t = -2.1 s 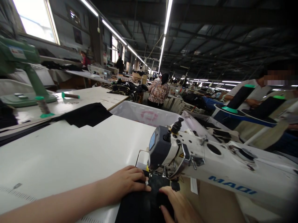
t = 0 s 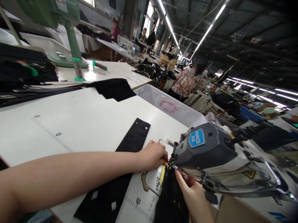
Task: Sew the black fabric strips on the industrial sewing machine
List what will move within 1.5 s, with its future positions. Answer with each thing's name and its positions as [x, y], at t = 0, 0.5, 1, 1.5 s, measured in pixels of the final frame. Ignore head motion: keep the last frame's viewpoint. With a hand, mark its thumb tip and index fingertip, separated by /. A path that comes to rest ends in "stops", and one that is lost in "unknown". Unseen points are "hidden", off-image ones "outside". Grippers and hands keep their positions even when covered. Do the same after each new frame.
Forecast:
tan fabric panel with black edge: hidden [172, 200] [172, 205] [193, 212]
left hand: [166, 164]/[165, 164] [166, 166]/[164, 166] [165, 166]/[163, 169] [164, 159]/[163, 162]

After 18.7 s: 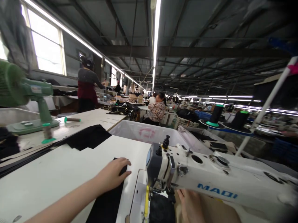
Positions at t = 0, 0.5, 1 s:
black fabric strip with white marks: [109, 198] [84, 215] [127, 214]
tan fabric panel with black edge: [200, 209] [202, 216] outside

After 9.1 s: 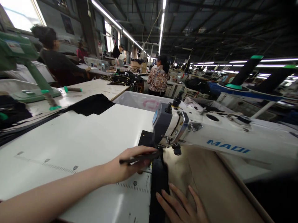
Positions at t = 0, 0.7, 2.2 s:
black fabric strip with white marks: [157, 180] [146, 192] [149, 169]
tan fabric panel with black edge: [203, 183] [224, 211] [199, 179]
left hand: [148, 164]/[156, 154] outside [145, 196]/[158, 184]
right hand: [166, 209]/[156, 195] [167, 219]/[161, 201] [167, 188]/[160, 173]

